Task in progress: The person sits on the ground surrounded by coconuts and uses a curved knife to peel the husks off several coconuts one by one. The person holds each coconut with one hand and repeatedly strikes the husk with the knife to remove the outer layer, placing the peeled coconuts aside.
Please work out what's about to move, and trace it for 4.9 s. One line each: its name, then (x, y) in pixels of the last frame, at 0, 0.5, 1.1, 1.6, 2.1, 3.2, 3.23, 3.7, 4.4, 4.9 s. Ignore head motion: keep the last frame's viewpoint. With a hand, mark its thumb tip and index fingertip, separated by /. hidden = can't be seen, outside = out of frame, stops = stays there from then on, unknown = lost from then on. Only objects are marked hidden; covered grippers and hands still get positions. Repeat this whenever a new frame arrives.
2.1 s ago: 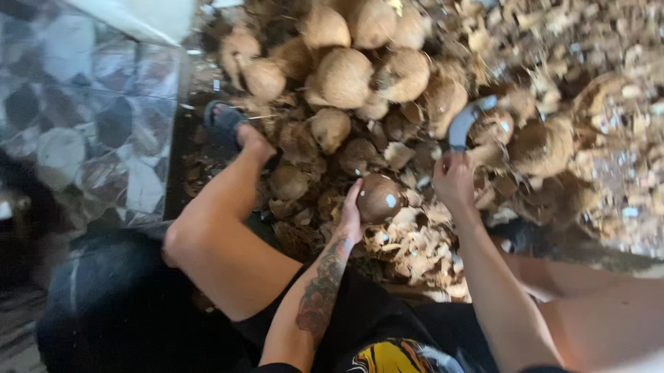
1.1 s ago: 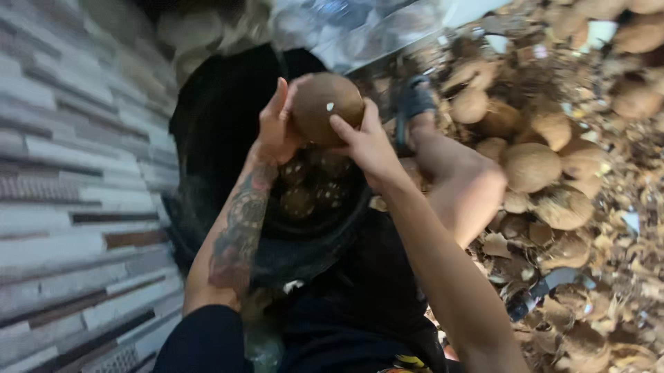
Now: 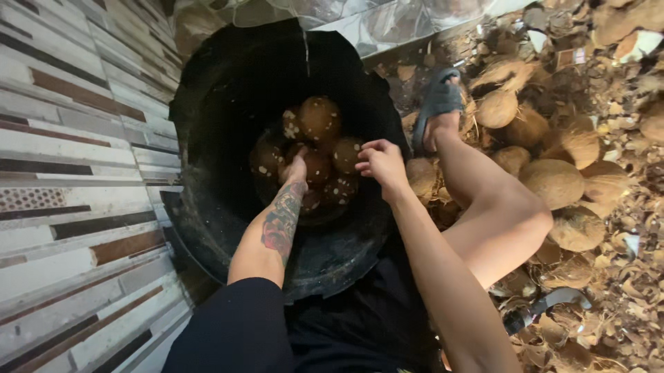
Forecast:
peeled brown coconut with white spots: (311, 166) (328, 168) hidden hidden hidden hidden hidden hidden hidden hidden
fibrous brown coconut: (421, 175) (421, 175) (421, 175) (425, 181) (415, 184) (493, 329) (493, 331) (504, 331) (490, 343) (501, 353)
tuft of coconut husk fiber: hidden hidden hidden hidden hidden (548, 336) (546, 335) (552, 334) (523, 350) (527, 371)
left hand: (311, 147)/(284, 163) (291, 136)/(280, 143) (603, 84)/(600, 76) (432, 183)/(423, 160) (428, 208)/(408, 173) (477, 362)/(515, 320) (480, 363)/(516, 323) (499, 353)/(523, 326) (480, 369)/(517, 347) outside/(526, 354)
right hand: (362, 155)/(362, 151) (378, 152)/(371, 150) (637, 223)/(634, 216) (531, 259)/(527, 255) (581, 333)/(576, 326) (522, 340)/(509, 350) (522, 341)/(509, 350) (552, 360)/(540, 349) (528, 348)/(519, 347) (556, 365)/(537, 361)

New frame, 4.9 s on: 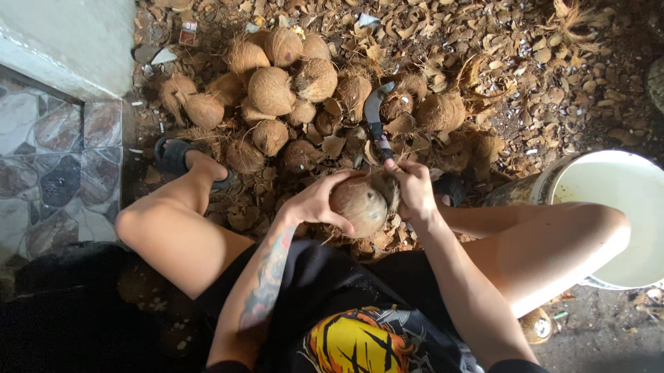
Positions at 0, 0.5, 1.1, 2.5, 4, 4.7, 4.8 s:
fibrous brown coconut: (359, 206) (363, 193) (359, 204) (342, 191) (347, 191) (350, 199) (347, 201)
tuft of coconut husk fiber: (386, 184) (392, 170) (389, 159) (371, 168) (355, 165) (355, 178) (353, 187)
left hand: (353, 242)/(367, 183) (370, 229)/(372, 165) (365, 236)/(373, 168) (343, 192)/(341, 170) (359, 216)/(345, 171) (355, 225)/(349, 181) (358, 224)/(352, 184)
right hand: (381, 161)/(381, 172) (398, 145)/(395, 152) (388, 163)/(381, 160) (374, 185)/(378, 183) (354, 186)/(363, 179) (345, 202)/(346, 183) (350, 207)/(347, 189)

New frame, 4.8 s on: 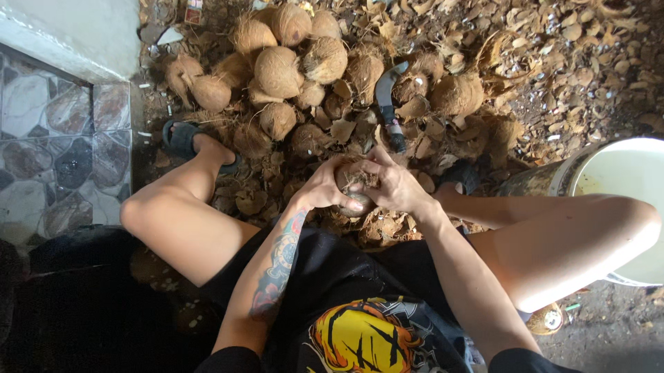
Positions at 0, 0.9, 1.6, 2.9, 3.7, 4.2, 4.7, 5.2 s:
curved knife with black handle: (386, 104) (386, 104) (386, 104) (386, 104) (386, 104) (385, 100) (382, 167) (367, 197)
fibrous brown coconut: (355, 188) (358, 184) (359, 189) (340, 166) (313, 161) (315, 150) (316, 156) (315, 158)
tuft of coconut husk fiber: (361, 174) (377, 159) (400, 146) (459, 104) (392, 45) hidden hidden hidden
left hand: (366, 212)/(360, 171) (359, 217)/(356, 164) (358, 226)/(357, 155) (337, 188)/(335, 144) (288, 152)/(306, 148) (282, 140)/(304, 135) (289, 142)/(308, 137) (294, 149)/(305, 142)
right hand: (357, 194)/(354, 176) (376, 172)/(365, 167) (397, 160)/(392, 144) (450, 107)/(459, 103) (393, 87)/(410, 56) (394, 140)/(398, 139) (375, 221)/(379, 228) (362, 234)/(367, 242)

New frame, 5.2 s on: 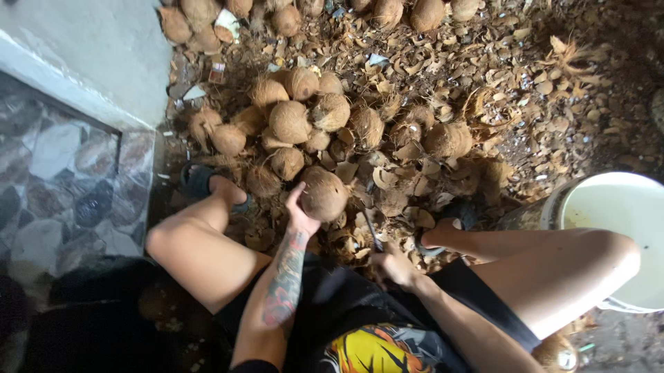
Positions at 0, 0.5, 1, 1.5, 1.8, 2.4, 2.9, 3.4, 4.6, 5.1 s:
curved knife with black handle: (371, 228) (363, 223) (360, 229) (388, 251) (379, 213) (360, 218) (390, 268) (369, 262) (361, 232) (371, 218)
left hand: (304, 187)/(313, 182) (312, 190)/(322, 184) (311, 189)/(324, 188) (310, 186)/(320, 183) (345, 205)/(310, 168) (313, 184)/(331, 179) (314, 187)/(333, 186) (318, 184)/(328, 188) (310, 177)/(327, 176) (298, 176)/(320, 175)
right hand: (368, 265)/(372, 274) (368, 273)/(371, 275) (370, 276)/(376, 277) (401, 251)/(375, 283) (381, 265)/(389, 269) (369, 276)/(374, 281) (375, 272)/(386, 294) (369, 293)/(373, 287) (367, 291)/(369, 294) (372, 256)/(383, 280)

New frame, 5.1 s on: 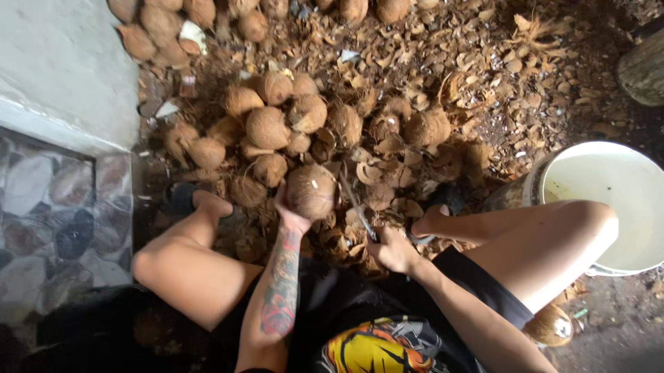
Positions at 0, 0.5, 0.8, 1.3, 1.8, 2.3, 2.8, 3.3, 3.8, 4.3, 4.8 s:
curved knife with black handle: (359, 210) (362, 211) (379, 211) (361, 203) (361, 209) (361, 214) (350, 219) (399, 225) (401, 219) (376, 213) (368, 221)
left hand: (283, 175)/(305, 172) (300, 180)/(308, 179) (299, 168)/(314, 168) (287, 172)/(314, 172) (298, 185)/(306, 176) (299, 183)/(314, 184) (300, 183)/(311, 189) (296, 185)/(309, 184) (296, 184)/(306, 182) (302, 186)/(310, 180) (299, 187)/(316, 182)
right hand: (364, 249)/(377, 271) (359, 253)/(366, 263) (378, 251)/(382, 250) (373, 249)/(380, 246) (365, 254)/(375, 251) (373, 255)/(380, 256) (362, 264)/(365, 260) (369, 262)/(370, 257) (374, 265)/(379, 260) (376, 258)/(379, 258) (366, 254)/(369, 260)

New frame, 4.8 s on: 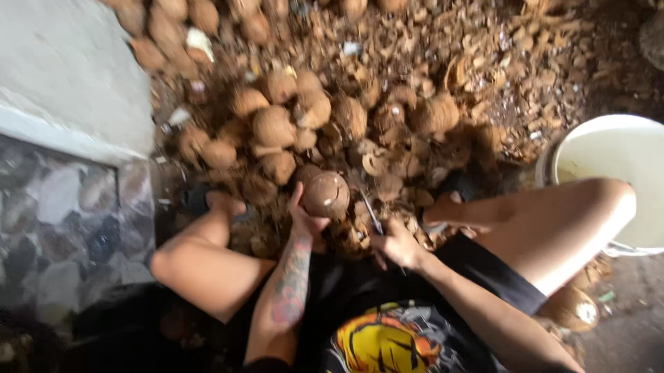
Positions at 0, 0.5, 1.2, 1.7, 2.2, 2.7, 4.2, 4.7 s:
curved knife with black handle: (371, 216) (470, 248) (454, 235) (355, 199) (381, 206) hidden (366, 212) (373, 217)
left hand: (303, 186)/(320, 181) (309, 191)/(326, 189) (307, 188)/(329, 186) (308, 183)/(313, 171) (293, 188)/(311, 176) (293, 178)/(307, 173) (303, 179)/(318, 179) (305, 179)/(316, 180)
right hand: (371, 248)/(374, 254) (389, 263)/(404, 272) (389, 266)/(391, 268) (367, 246)/(374, 241) (384, 242)/(382, 244) (368, 248)/(370, 256) (363, 247)/(361, 245) (368, 239)/(380, 250)

